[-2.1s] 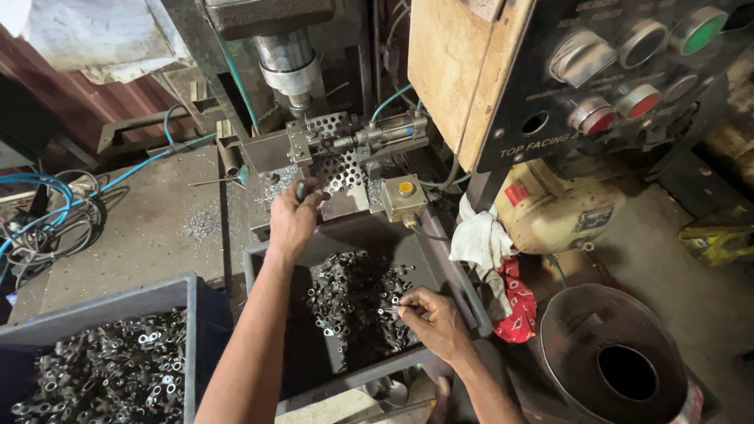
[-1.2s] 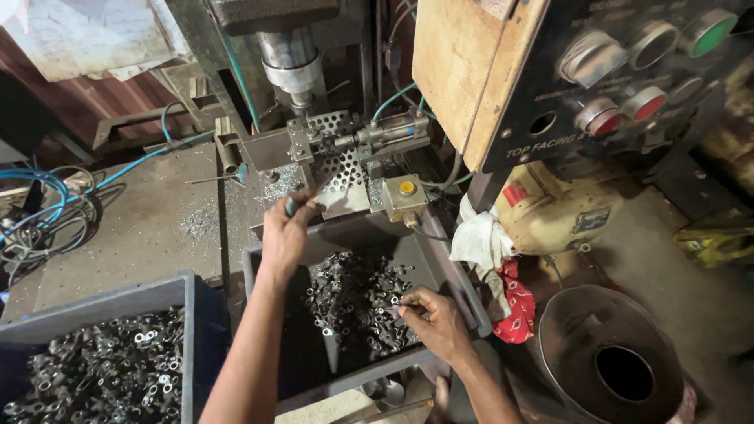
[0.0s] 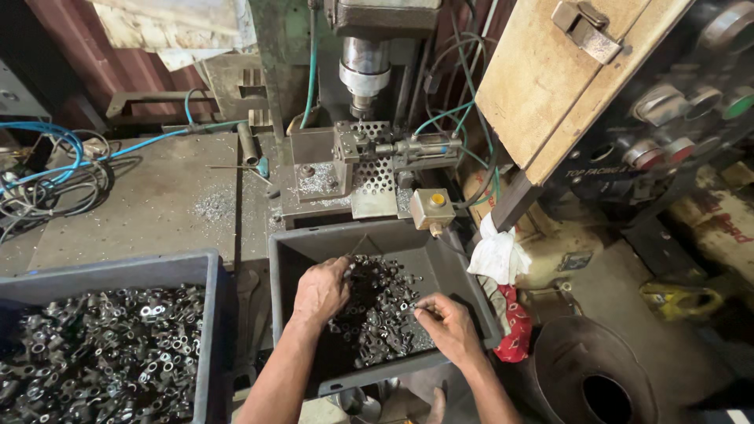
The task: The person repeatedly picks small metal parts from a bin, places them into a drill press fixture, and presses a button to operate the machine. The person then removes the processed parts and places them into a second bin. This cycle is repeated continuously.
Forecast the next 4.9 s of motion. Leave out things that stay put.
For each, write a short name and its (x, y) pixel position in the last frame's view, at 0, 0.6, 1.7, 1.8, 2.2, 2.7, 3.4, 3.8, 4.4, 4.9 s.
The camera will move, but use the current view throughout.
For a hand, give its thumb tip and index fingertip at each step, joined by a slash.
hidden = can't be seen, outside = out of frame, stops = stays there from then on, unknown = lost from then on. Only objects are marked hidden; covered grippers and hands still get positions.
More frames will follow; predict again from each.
handful of small metal parts: (418, 307) (423, 308) (426, 316) (425, 317) (426, 319) (425, 324) (408, 340) (403, 347) (390, 349) (387, 345)
left hand: (344, 278)/(348, 261) (345, 272)/(343, 264) (340, 283)/(341, 274) (339, 286)/(342, 274) (339, 288)/(342, 276) (340, 293)/(344, 279) (347, 285)/(348, 273) (348, 279)/(351, 269) stops
right hand: (418, 313)/(419, 309) (425, 306)/(423, 302) (425, 320)/(425, 315) (425, 321)/(425, 317) (426, 323)/(425, 318) (425, 331)/(425, 324) (406, 347)/(407, 336) (401, 361)/(404, 341) (394, 365)/(396, 352) (392, 359)/(396, 345)

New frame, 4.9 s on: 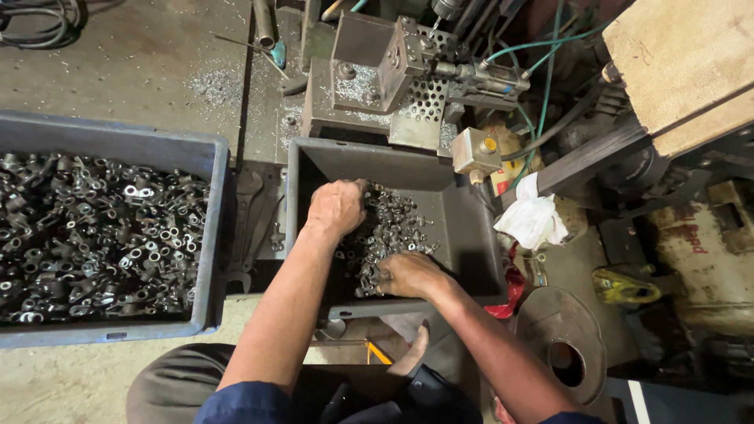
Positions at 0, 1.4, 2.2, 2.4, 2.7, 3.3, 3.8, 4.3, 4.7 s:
handful of small metal parts: (378, 277) (382, 280) (381, 279) (380, 280) (378, 281) (381, 281) (399, 266) (422, 255) (414, 257)
right hand: (381, 291)/(387, 278) (381, 294)/(393, 281) (381, 292)/(389, 276) (382, 293)/(392, 284) (382, 294)/(393, 287) (387, 293)/(394, 284) (402, 262)/(397, 264) (434, 241)/(420, 245) (427, 243)/(416, 243)

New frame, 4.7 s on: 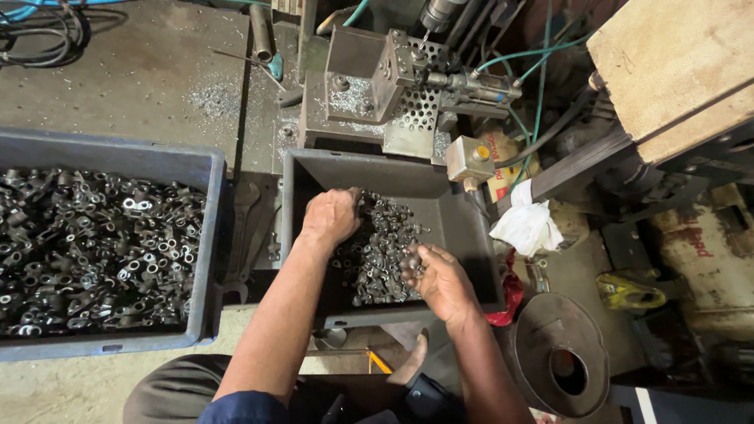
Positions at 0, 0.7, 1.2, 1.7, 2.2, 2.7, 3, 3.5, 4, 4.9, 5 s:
right hand: (424, 250)/(414, 251) (414, 257)/(407, 255) (409, 263)/(403, 257) (407, 265)/(401, 259) (408, 263)/(400, 257) (411, 261)/(400, 252) (419, 261)/(410, 252) (417, 260)/(411, 251) (412, 265)/(405, 257) (403, 271)/(398, 259) (403, 271)/(398, 259)

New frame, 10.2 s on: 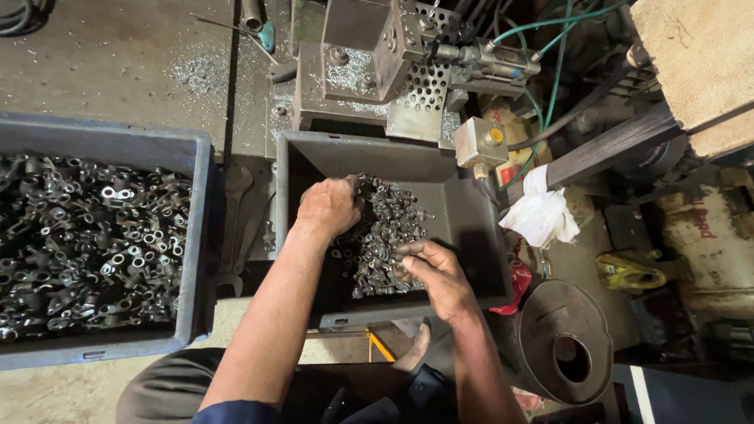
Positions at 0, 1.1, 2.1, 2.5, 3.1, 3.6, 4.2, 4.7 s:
handful of small metal parts: (404, 263) (437, 257) (475, 255) (481, 252) (457, 226) (416, 96) (411, 84) (410, 91)
left hand: (358, 201)/(350, 189) (354, 197)/(351, 184) (350, 195)/(346, 186) (348, 200)/(345, 188) (363, 183)/(355, 176) stops
right hand: (409, 262)/(401, 252) (441, 259)/(439, 242) (484, 264)/(485, 245) (504, 253)/(493, 250) (473, 217)/(469, 215) (429, 87)/(427, 91) (423, 76)/(423, 78) (424, 85)/(424, 87)

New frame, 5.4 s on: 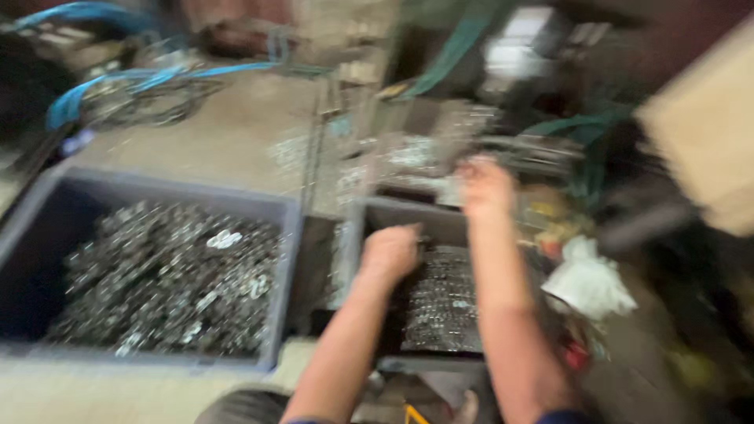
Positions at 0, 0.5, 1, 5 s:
left hand: (416, 245)/(415, 238) (422, 234)/(426, 223) (415, 241)/(415, 239) (288, 415)/(292, 391)

